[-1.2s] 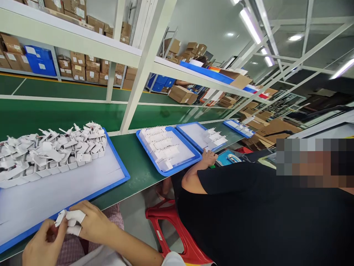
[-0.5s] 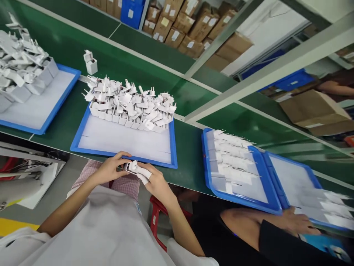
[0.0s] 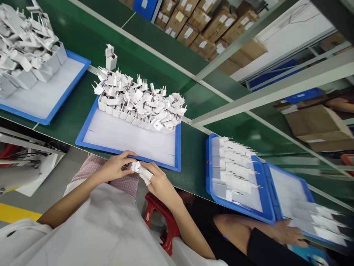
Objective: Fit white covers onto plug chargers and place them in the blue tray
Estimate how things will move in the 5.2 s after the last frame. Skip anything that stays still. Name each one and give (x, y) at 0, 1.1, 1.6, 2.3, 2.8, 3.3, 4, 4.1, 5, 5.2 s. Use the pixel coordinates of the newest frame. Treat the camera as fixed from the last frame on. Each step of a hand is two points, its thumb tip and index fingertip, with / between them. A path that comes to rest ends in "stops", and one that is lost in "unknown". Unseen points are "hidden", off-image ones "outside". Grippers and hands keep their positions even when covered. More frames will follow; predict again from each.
white plug charger: (134, 167) (136, 162) (136, 167) (190, 193) (184, 194) (255, 201) (244, 198) (244, 196) (238, 195) (238, 195)
left hand: (133, 170)/(138, 164) (141, 158)/(136, 153) unknown
right hand: (145, 175)/(135, 169) (135, 170)/(138, 161) (138, 175)/(139, 170) (185, 185)/(186, 188) (196, 189)/(189, 190) (270, 205)/(267, 207) (248, 197)/(244, 192) (249, 198)/(243, 191) unknown

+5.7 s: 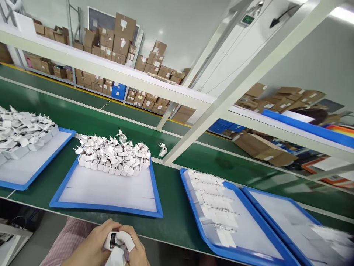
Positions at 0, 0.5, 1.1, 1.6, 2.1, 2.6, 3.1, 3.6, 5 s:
white plug charger: (115, 245) (115, 237) (113, 223) (111, 222) (114, 227) (120, 227) (117, 236) (116, 238) (116, 224)
left hand: (111, 247)/(124, 229) (111, 232)/(119, 221) (109, 220)/(116, 208) (108, 223)/(114, 218) (109, 229)/(117, 222) (116, 229)/(119, 222) (117, 240)/(117, 232) (117, 249)/(115, 241) (112, 222)/(117, 216)
right hand: (119, 252)/(112, 233) (124, 235)/(118, 221) (121, 218)/(117, 212) (121, 223)/(114, 219) (120, 229)/(115, 226) (115, 238)/(128, 222) (119, 242)/(128, 223) (125, 250)/(128, 231) (120, 227)/(116, 223)

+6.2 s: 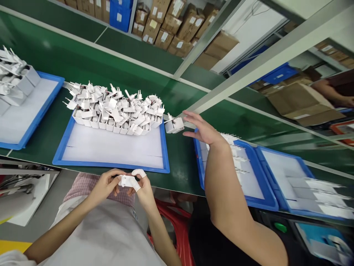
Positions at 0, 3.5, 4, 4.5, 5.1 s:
white plug charger: (127, 181) hidden hidden (133, 176) (136, 175)
white plug charger with loose cover: (174, 125) outside outside hidden hidden
left hand: (124, 175)/(127, 175) outside outside (74, 178)/(80, 174) (135, 170)/(134, 167)

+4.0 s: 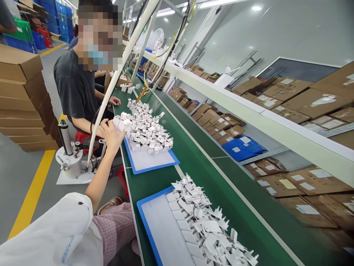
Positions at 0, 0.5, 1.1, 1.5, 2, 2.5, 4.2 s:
left hand: (126, 128)/(114, 121) (160, 245)/(161, 246) outside outside outside unknown

